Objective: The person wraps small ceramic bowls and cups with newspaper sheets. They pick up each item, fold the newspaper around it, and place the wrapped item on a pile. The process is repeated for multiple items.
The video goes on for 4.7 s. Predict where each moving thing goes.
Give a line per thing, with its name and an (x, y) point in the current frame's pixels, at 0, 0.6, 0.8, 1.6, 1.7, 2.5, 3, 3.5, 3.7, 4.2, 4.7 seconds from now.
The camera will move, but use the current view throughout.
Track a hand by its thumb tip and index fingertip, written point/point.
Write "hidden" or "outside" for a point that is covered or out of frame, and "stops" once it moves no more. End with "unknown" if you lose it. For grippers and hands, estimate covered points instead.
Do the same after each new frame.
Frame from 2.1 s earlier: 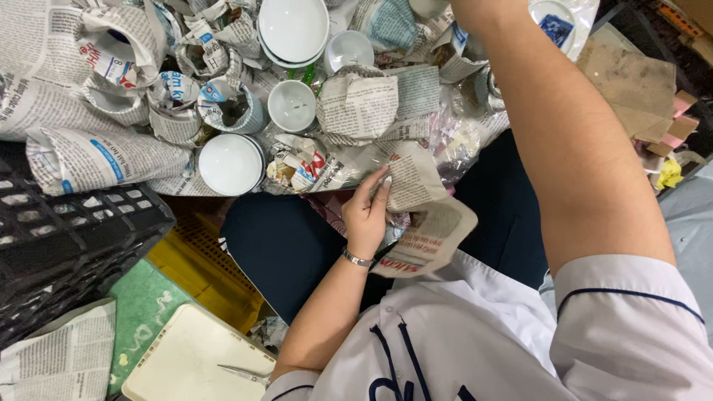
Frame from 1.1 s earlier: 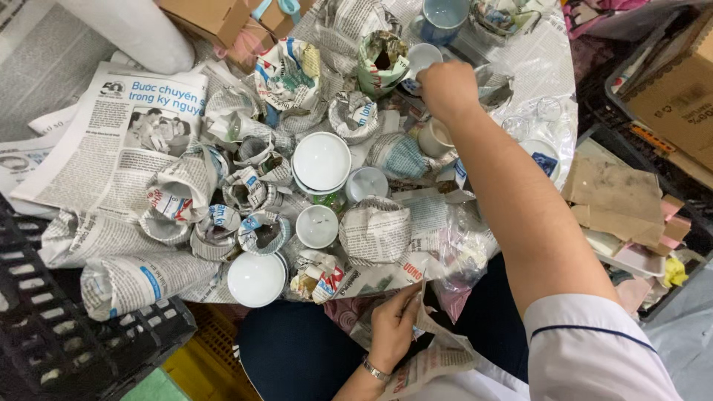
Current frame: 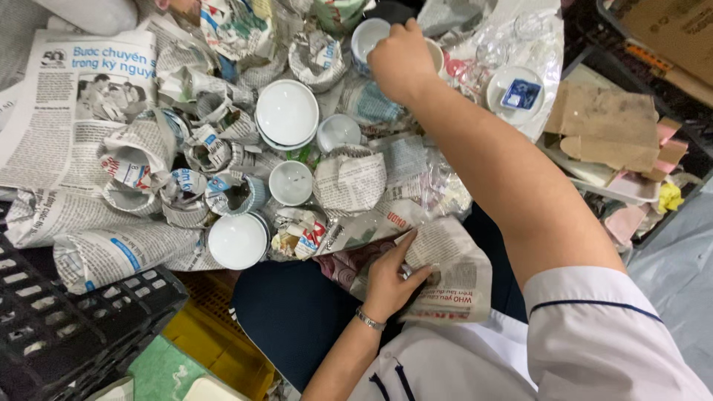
newspaper strip with red headline: (448, 273) (447, 280) (448, 279) (472, 295) (508, 275) (512, 270) (508, 243) (504, 272) (502, 266) (501, 264) (505, 274)
small clear glass vase: (494, 47) hidden hidden hidden (565, 180) (516, 295) (500, 291) hidden hidden hidden hidden
white cup with blue floral pattern: (369, 45) (364, 69) (364, 69) hidden hidden hidden hidden hidden hidden hidden hidden
left hand: (431, 268)/(415, 230) (438, 281)/(416, 229) (440, 291)/(417, 226) (467, 271)/(475, 233) (474, 263)/(495, 232) (482, 281)/(508, 232) (468, 231)/(435, 199) (467, 285)/(483, 274) (468, 283)/(485, 268) (489, 310)/(495, 290) (473, 299)/(472, 295)

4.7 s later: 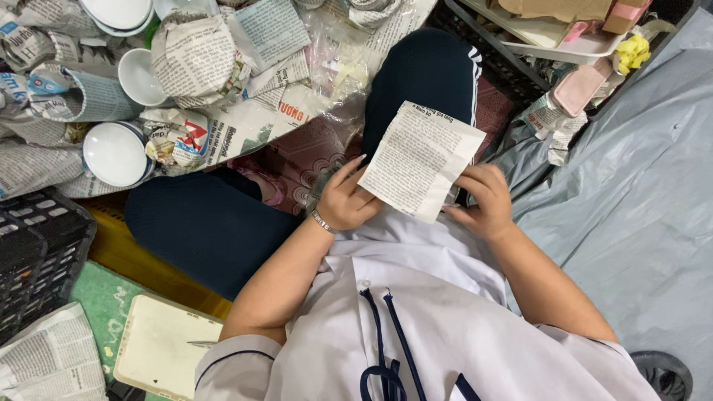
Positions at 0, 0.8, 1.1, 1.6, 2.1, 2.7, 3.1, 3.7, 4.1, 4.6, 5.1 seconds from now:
newspaper strip with red headline: (421, 162) (414, 160) (410, 157) (421, 148) (409, 167) (417, 166) (416, 134) (407, 149) (411, 129) (426, 115) (432, 159)
left hand: (386, 193)/(385, 189) (384, 178)/(391, 165) (393, 162)/(395, 148) (406, 184)/(400, 165) (398, 175)/(396, 150) (402, 192)/(402, 175) (406, 190)/(408, 148) (402, 171)/(404, 145) (403, 166)/(408, 131) (415, 189)/(417, 164) (406, 172)/(406, 150)
right hand: (441, 205)/(455, 176) (450, 182)/(456, 157) (452, 169)/(457, 159) (459, 157)/(481, 141) (444, 190)/(446, 180) (443, 190)/(448, 162) (443, 190)/(443, 169) (444, 181)/(443, 160) (439, 178)/(437, 157) (444, 170)/(441, 151) (443, 181)/(459, 149)

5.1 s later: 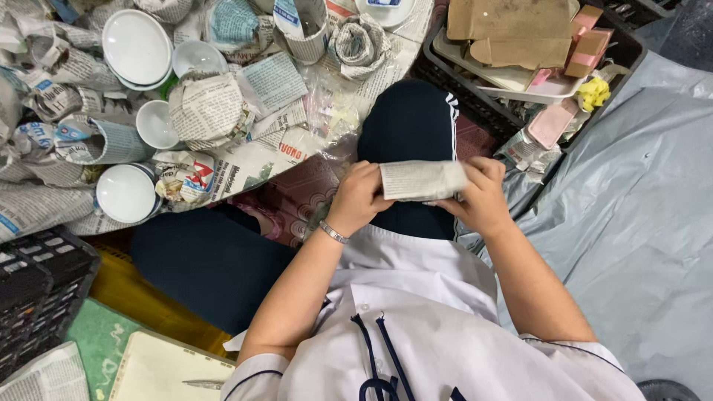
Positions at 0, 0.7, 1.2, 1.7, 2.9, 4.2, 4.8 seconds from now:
newspaper strip with red headline: (422, 180) (425, 178) (428, 181) (429, 161) (418, 178) (376, 245) (313, 197)
left hand: (399, 193)/(398, 173) (403, 193)/(404, 180) (415, 223)/(414, 192) (409, 169)/(406, 159) (391, 171)/(392, 165) (384, 280)/(385, 265) (332, 199)/(311, 180)
right hand: (434, 201)/(446, 171) (438, 209)/(447, 184) (444, 206)/(443, 177) (442, 187)/(449, 160) (412, 181)/(425, 163) (352, 266)/(342, 244) (309, 195)/(295, 180)

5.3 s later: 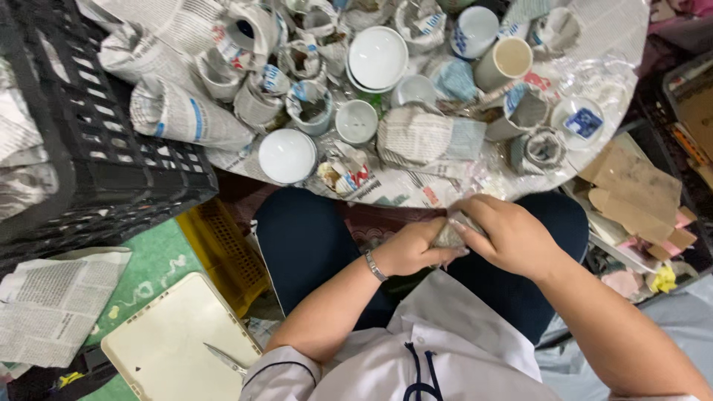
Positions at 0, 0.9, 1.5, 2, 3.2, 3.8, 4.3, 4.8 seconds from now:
newspaper strip with red headline: (455, 232) (433, 204) (425, 218) (421, 215) (409, 225) (409, 213) (408, 80) outside
left hand: (457, 256)/(458, 238) (442, 219)/(438, 199) (400, 214)/(437, 228) (399, 217)/(436, 221) (388, 219)/(422, 234) (402, 205)/(424, 202) (404, 195)/(405, 168) (426, 209)/(437, 181)
right hand: (460, 230)/(456, 209) (429, 166)/(444, 169) (438, 228)/(421, 180) (442, 197)/(416, 169) (423, 203)/(401, 182) (416, 193)/(407, 172) (406, 53)/(419, 46) outside

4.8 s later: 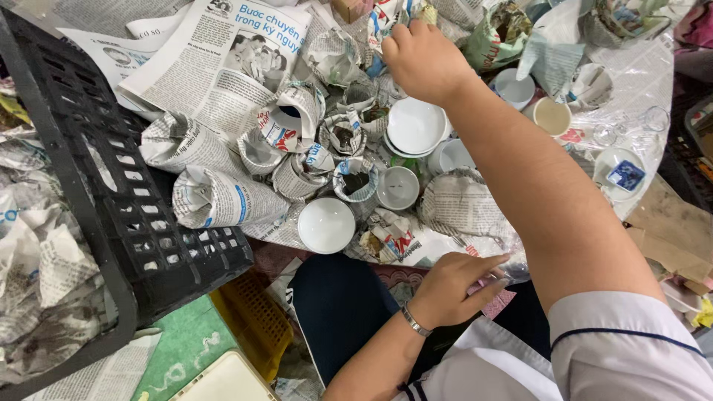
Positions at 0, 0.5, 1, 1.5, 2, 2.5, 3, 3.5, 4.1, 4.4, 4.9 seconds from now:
newspaper strip with red headline: (381, 61) (370, 66) (375, 74) (377, 80) (377, 80) (377, 80) hidden hidden hidden hidden hidden
newspaper sheet with blue headline: (516, 196) (516, 196) (516, 196) (516, 196) (516, 196) (516, 196) (507, 189) (549, 282) (486, 256) (484, 261) (526, 246)
left hand: (500, 288)/(509, 259) (512, 296)/(520, 265) (517, 301)/(523, 268) (515, 302)/(512, 269) (511, 301)/(509, 271) (516, 300)/(512, 276) (522, 297)/(518, 283) (523, 304)/(501, 252) (463, 272)/(455, 266) (453, 265)/(452, 270) (449, 269)/(452, 268)
right hand: (398, 61)/(400, 52) (388, 75)/(390, 52) (384, 83)/(391, 55) (393, 76)/(394, 39) (482, 83)/(508, 46) (496, 214)/(515, 171) (504, 211)/(511, 201) (540, 264)/(536, 255) (495, 293)/(509, 257) (489, 300)/(494, 248) (589, 216)/(583, 208)

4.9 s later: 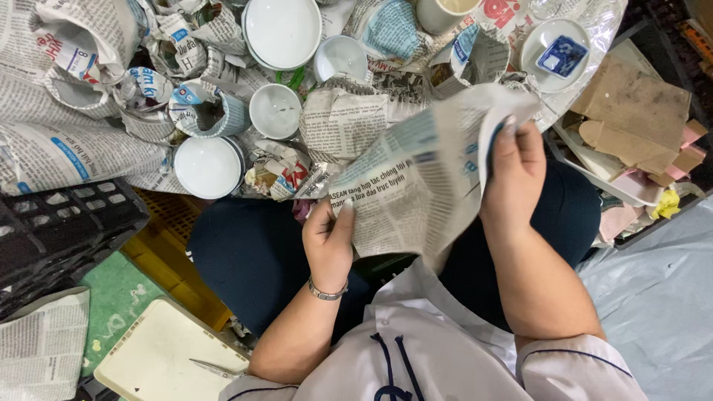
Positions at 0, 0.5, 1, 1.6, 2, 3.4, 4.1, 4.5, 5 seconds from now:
newspaper sheet with blue headline: (423, 178) (396, 135) (516, 275) (541, 249) (543, 265) (541, 224) (535, 226) (544, 239) (525, 244)
small blue square dish: (561, 56) (561, 56) (561, 56) (561, 56) (561, 56) outside hidden hidden hidden
round white saucer: (555, 55) (555, 55) (555, 55) (555, 55) (555, 55) (555, 55) (694, 105) (539, 265) (542, 271)
left hand: (348, 210)/(354, 209) (325, 271)/(330, 189) (491, 308)/(509, 274) (548, 280)/(559, 237) (525, 275)/(537, 234) (525, 293)/(547, 255) (517, 293)/(531, 236) (513, 299)/(520, 228) (510, 299)/(532, 266)
right hand: (507, 132)/(501, 123) (490, 133)/(495, 125) (530, 263)/(545, 211) (563, 257)/(576, 219) (563, 231)/(582, 206) (616, 22)/outside (704, 122)/(694, 124) (546, 258)/(539, 262) (528, 294)/(534, 287)

